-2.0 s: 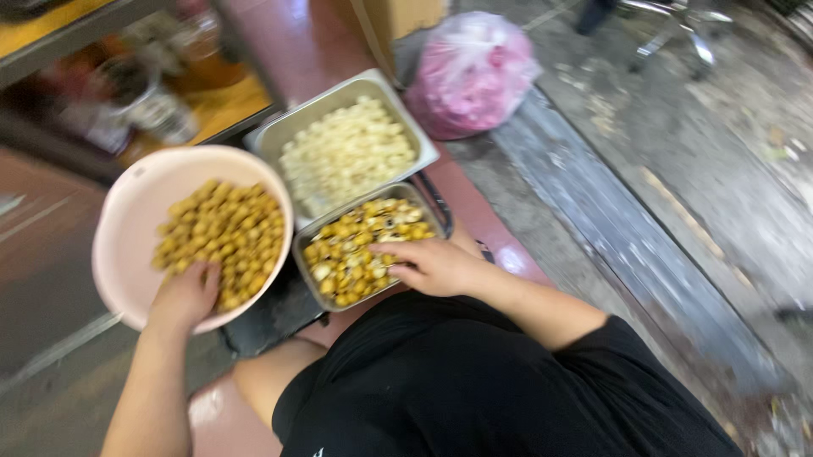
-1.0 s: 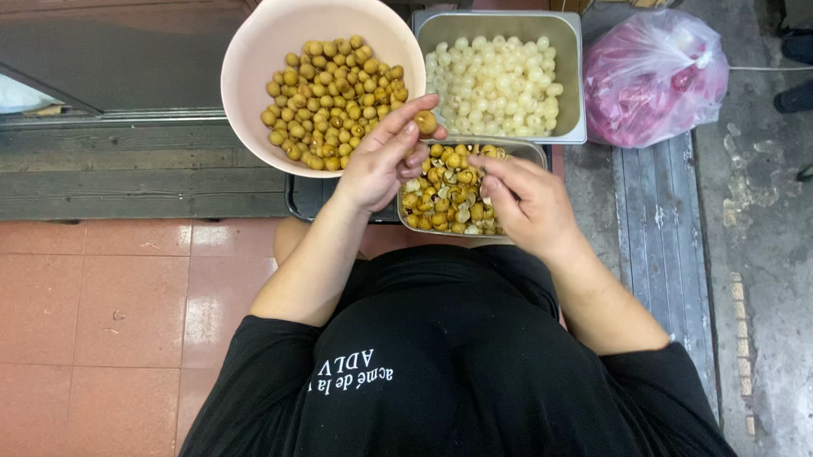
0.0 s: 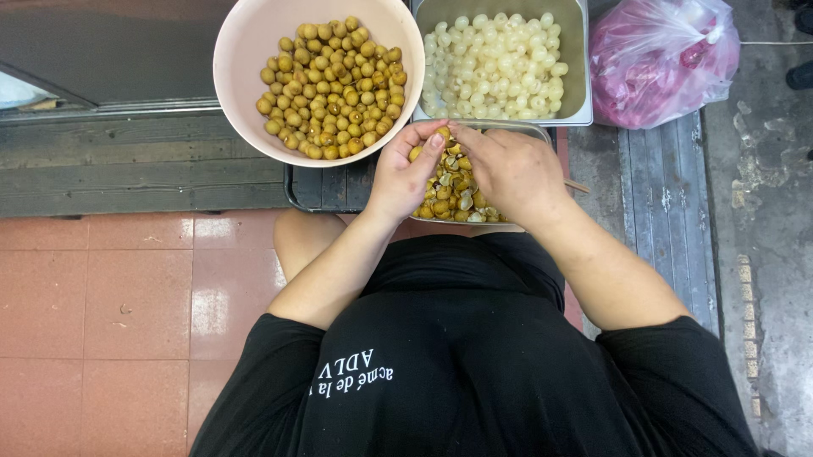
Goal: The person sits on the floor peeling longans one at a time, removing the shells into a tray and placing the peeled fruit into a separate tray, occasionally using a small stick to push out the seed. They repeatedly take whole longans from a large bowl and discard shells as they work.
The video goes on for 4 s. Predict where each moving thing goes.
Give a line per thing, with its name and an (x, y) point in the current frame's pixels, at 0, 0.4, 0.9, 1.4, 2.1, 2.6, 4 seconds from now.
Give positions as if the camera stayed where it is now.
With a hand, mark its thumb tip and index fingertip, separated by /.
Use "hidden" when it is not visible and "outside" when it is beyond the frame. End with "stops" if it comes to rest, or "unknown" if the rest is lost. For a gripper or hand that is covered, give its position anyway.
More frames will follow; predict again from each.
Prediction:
thin pitting stick with metal tip: (521, 163) (491, 173) (475, 164) (469, 163) (508, 183) (469, 172) (469, 182)
round longan fruit: (442, 133) (446, 136) (445, 139) (440, 145) (436, 160) (433, 159) (443, 151)
left hand: (439, 140)/(448, 128) (436, 151)/(446, 127) (441, 155)/(441, 128) (441, 159)/(434, 139) (428, 140)/(427, 184) (428, 135)/(445, 172) (427, 144)/(436, 137)
right hand: (473, 150)/(457, 127) (473, 174)/(475, 139) (467, 162)/(467, 159) (456, 160)/(455, 157) (453, 176)/(461, 169) (454, 162)/(450, 183) (451, 151)/(450, 158)

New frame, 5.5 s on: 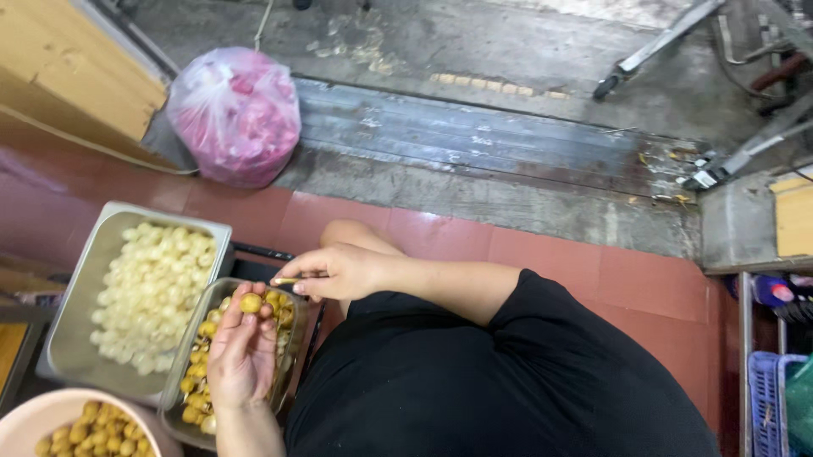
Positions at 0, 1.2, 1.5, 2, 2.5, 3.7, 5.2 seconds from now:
thin pitting stick with metal tip: (300, 281) (325, 290) (325, 286) (315, 288) (432, 5) (406, 49) (281, 266)
round longan fruit: (250, 303) (278, 301) (282, 296) (278, 300) (284, 309) (306, 266) (237, 316)
left hand: (250, 314)/(249, 286) (262, 287)/(291, 291) (267, 288)/(291, 281) (274, 295)/(289, 290) (279, 304)/(295, 305) (300, 272)/(312, 257) (240, 314)/(239, 292)
right hand: (299, 289)/(279, 283) (332, 299)/(301, 290) (333, 293)/(298, 279) (321, 293)/(286, 274) (426, 8)/outside (399, 43)/outside (263, 304)/(212, 324)

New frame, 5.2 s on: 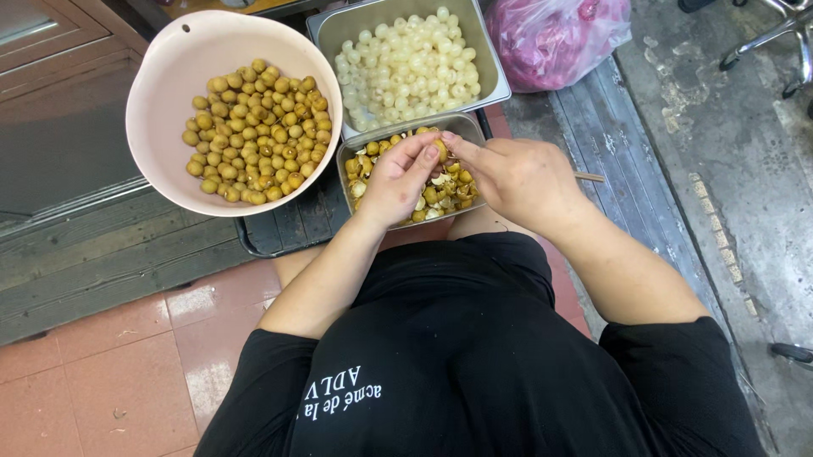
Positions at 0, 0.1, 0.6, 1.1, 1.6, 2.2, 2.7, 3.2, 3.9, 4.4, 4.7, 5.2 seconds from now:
thin pitting stick with metal tip: (527, 163) (519, 160) (460, 158) (462, 175) (464, 193) (454, 191) (444, 181) (434, 173) hidden hidden hidden (420, 163)
round longan fruit: (438, 150) (435, 149) (429, 142) (424, 141) (397, 168) (392, 174) (394, 174) (414, 161) (422, 155) (409, 162) (397, 164) (391, 161)
left hand: (432, 150)/(444, 136) (427, 150)/(441, 139) (422, 151)/(432, 128) (423, 156)/(425, 126) (387, 142)/(398, 164) (388, 152)/(392, 168) (393, 148)/(404, 172) (410, 141)/(416, 139) (423, 156)/(430, 145) (407, 163)/(421, 144) (394, 158)/(412, 146) (388, 175)/(384, 119)
right hand: (474, 167)/(443, 136) (468, 166)/(442, 139) (453, 164)/(457, 141) (439, 161)/(440, 152) (416, 180)/(420, 174) (410, 184)/(419, 183) (409, 180)/(401, 191) (425, 167)/(423, 178) (432, 171)/(438, 178) (412, 180)/(417, 188) (401, 173)/(401, 183) (400, 170)/(402, 142)

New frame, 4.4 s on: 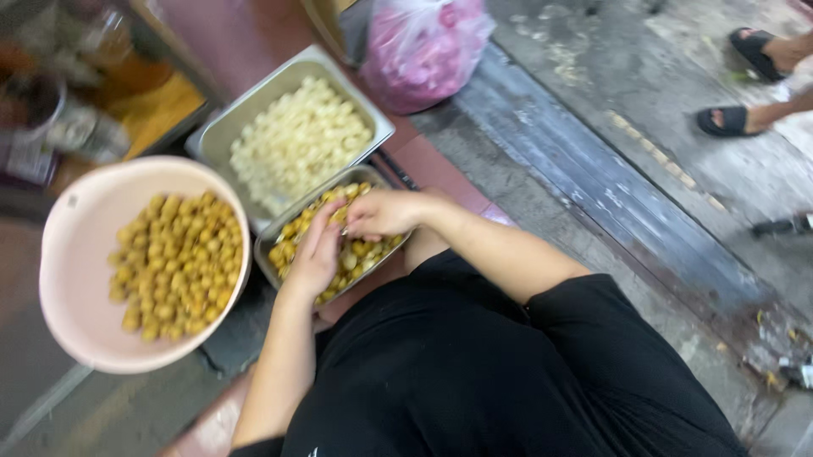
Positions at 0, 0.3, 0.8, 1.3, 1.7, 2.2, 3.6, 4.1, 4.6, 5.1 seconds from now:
thin pitting stick with metal tip: hidden hidden (350, 215) (361, 194) (371, 177) (426, 182) (386, 197) (370, 195) (377, 217) (387, 193)
round longan fruit: (339, 218) (330, 225) (322, 225) (341, 218) (294, 186) hidden hidden hidden hidden hidden
round longan fruit: hidden hidden hidden hidden hidden hidden hidden hidden (242, 252) (314, 216)
left hand: (336, 221)/(342, 198) (326, 220)/(339, 201) (326, 238)/(300, 191) (341, 224)/(334, 193) (295, 187)/(288, 159) (245, 303)/(177, 258) (243, 281)/(245, 262) (249, 273)/(248, 268) (251, 259)/(241, 247) (307, 223)/(315, 194)
right hand: (349, 233)/(358, 237) (336, 232)/(341, 240) (333, 230)/(326, 203) (346, 202)/(344, 206) (357, 183)/(364, 189) (419, 196)/(402, 175) (384, 209)/(362, 189) (374, 198)/(359, 199) (377, 225)/(359, 213) (345, 219)/(311, 205)

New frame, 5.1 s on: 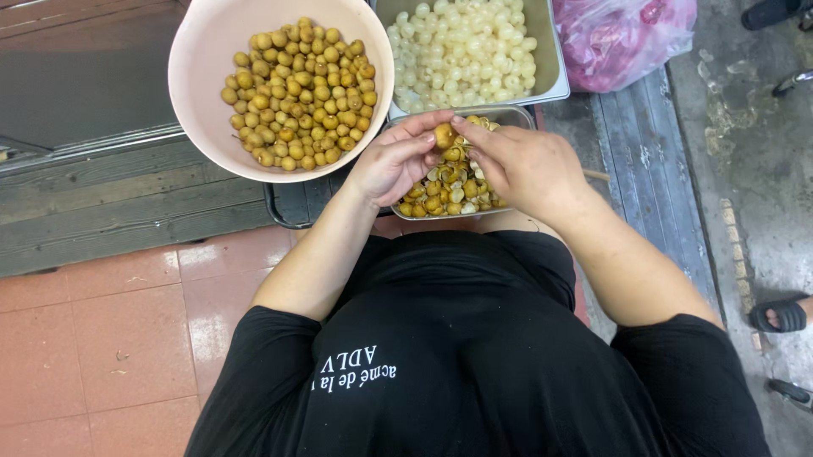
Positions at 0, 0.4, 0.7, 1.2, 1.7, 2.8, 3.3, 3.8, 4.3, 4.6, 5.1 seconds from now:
thin pitting stick with metal tip: (533, 155) (537, 150) (502, 148) (461, 145) (455, 147) (465, 154) (462, 130) (492, 117) (525, 102) (504, 115) (529, 135)
round longan fruit: (443, 135) (447, 135) (445, 160) (441, 131) (438, 136) (435, 154) (448, 154) (477, 124) hidden hidden hidden
left hand: (429, 137)/(451, 114) (440, 137)/(452, 122) (442, 162)/(450, 155) (433, 146)/(437, 115) (431, 144)/(436, 128) (434, 150)/(427, 151) (437, 157)/(444, 142) (450, 137)/(451, 120) (261, 156)/(270, 127) (338, 116)/(307, 66) (305, 150)/(298, 136)
right hand: (474, 154)/(455, 123) (477, 153)/(456, 124) (470, 143)/(459, 123) (465, 153)/(460, 149) (456, 155)/(462, 147) (457, 166)/(459, 162) (453, 141)/(456, 138) (479, 125)/(475, 112) (503, 105)/(525, 42) (486, 127)/(499, 69) (516, 150)/(521, 103)

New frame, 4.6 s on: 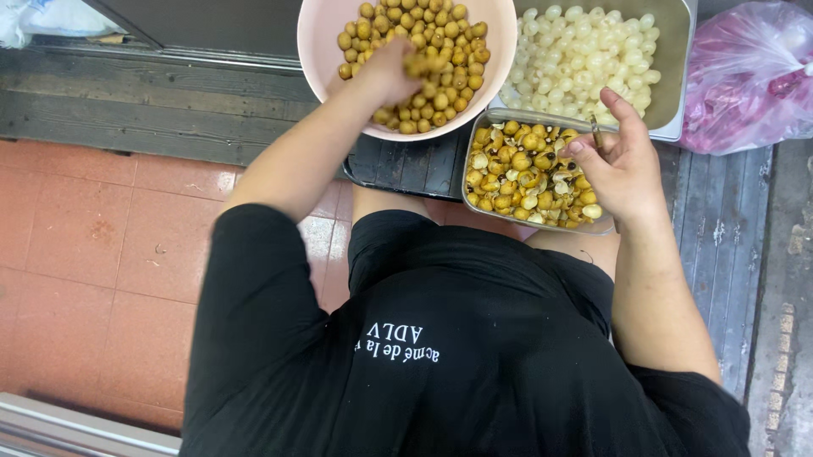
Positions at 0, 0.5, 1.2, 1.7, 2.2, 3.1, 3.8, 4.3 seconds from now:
thin pitting stick with metal tip: (597, 142) (615, 169) (588, 188) (586, 193) (602, 194) (555, 191) (619, 184) (606, 177)
round longan fruit: hidden hidden hidden hidden hidden (478, 88) (527, 139) (520, 141)
left hand: (430, 93)/(417, 37) (387, 116)/(384, 102) (400, 123)/(392, 130) (427, 50)/(428, 3) (365, 108)/(367, 105) (461, 98)/(482, 78) (508, 143)/(531, 124) (506, 135)/(515, 138)
right hand: (574, 148)/(609, 95) (596, 181)/(618, 136) (575, 201)/(584, 153) (575, 207)/(579, 163) (592, 212)/(596, 166) (546, 196)/(540, 170) (553, 168)/(545, 127) (552, 173)/(530, 133)

